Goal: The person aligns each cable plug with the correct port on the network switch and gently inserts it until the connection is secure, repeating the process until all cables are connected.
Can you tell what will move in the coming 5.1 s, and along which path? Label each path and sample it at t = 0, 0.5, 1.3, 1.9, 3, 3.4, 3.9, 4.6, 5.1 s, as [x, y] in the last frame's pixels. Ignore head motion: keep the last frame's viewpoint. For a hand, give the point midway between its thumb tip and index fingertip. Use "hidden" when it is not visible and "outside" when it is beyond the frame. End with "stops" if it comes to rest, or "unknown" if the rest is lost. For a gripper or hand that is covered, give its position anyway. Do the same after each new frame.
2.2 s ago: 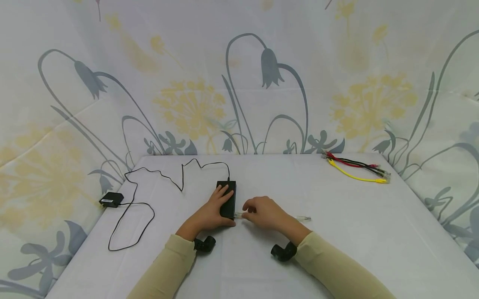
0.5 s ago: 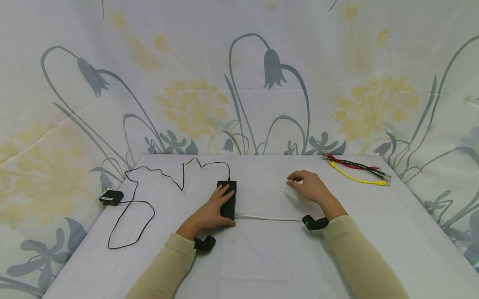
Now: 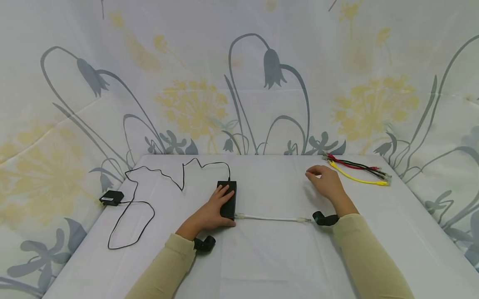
yellow ethernet cable: [356, 179] [356, 179] [356, 179] [367, 182] [352, 185] [349, 187] [341, 185] [333, 183] [322, 185]
right hand: [308, 172] [321, 171] [335, 175] [336, 179] [330, 183] [324, 185] [318, 180] [309, 177] [300, 180]

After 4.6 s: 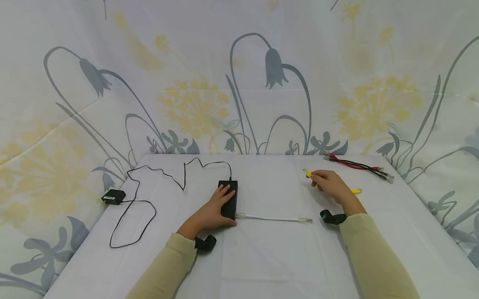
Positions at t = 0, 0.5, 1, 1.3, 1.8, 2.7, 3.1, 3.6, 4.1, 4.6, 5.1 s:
yellow ethernet cable: [334, 184] [323, 185] [313, 185] [309, 187] [301, 190] [291, 195] [287, 197] [281, 200] [276, 204] [273, 206] [271, 208]
right hand: [311, 177] [302, 180] [293, 184] [289, 186] [283, 189] [271, 194] [267, 196] [262, 200] [257, 202] [253, 206] [251, 207]

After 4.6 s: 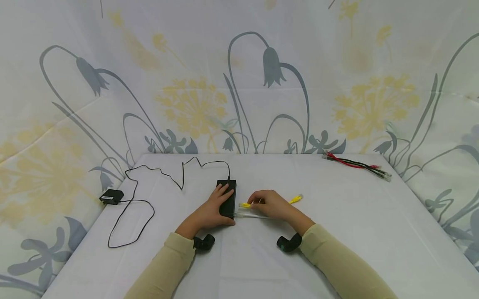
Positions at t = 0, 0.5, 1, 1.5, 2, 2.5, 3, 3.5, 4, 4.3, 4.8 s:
right hand: [251, 205] [249, 206] [247, 208] [246, 208] [245, 208] [244, 208] [244, 208] [245, 208] [249, 208] [252, 206] [259, 198]

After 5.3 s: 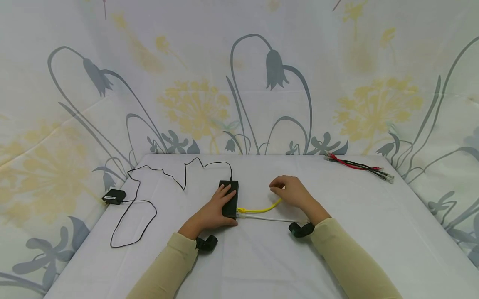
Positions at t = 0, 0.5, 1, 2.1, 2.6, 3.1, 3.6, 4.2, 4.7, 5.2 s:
red ethernet cable: [356, 167] [356, 167] [356, 167] [356, 167] [356, 167] [356, 167] [351, 164] [352, 164] [353, 159] [354, 145]
right hand: [272, 188] [285, 180] [299, 175] [318, 167] [327, 165] [333, 166] [333, 167] [333, 164] [338, 156] [352, 141]

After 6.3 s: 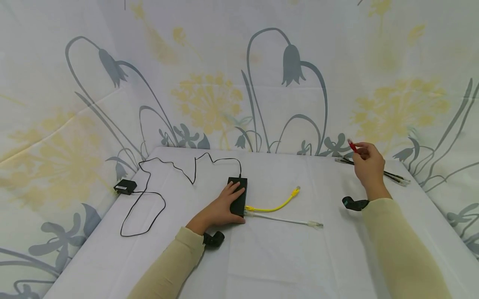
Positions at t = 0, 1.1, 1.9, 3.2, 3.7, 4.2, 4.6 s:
red ethernet cable: [364, 156] [337, 161] [319, 167] [298, 176] [291, 178] [289, 182] [286, 186]
right hand: [356, 148] [326, 154] [306, 159] [281, 172] [274, 176] [271, 180] [267, 187]

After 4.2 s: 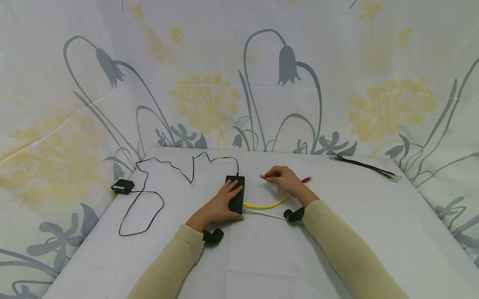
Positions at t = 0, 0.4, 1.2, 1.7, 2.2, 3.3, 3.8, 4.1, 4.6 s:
red ethernet cable: [286, 179] [283, 184] [276, 189] [274, 192] [274, 195] [273, 199] stops
right hand: [268, 178] [265, 184] [256, 191] [255, 194] [254, 196] [252, 200] stops

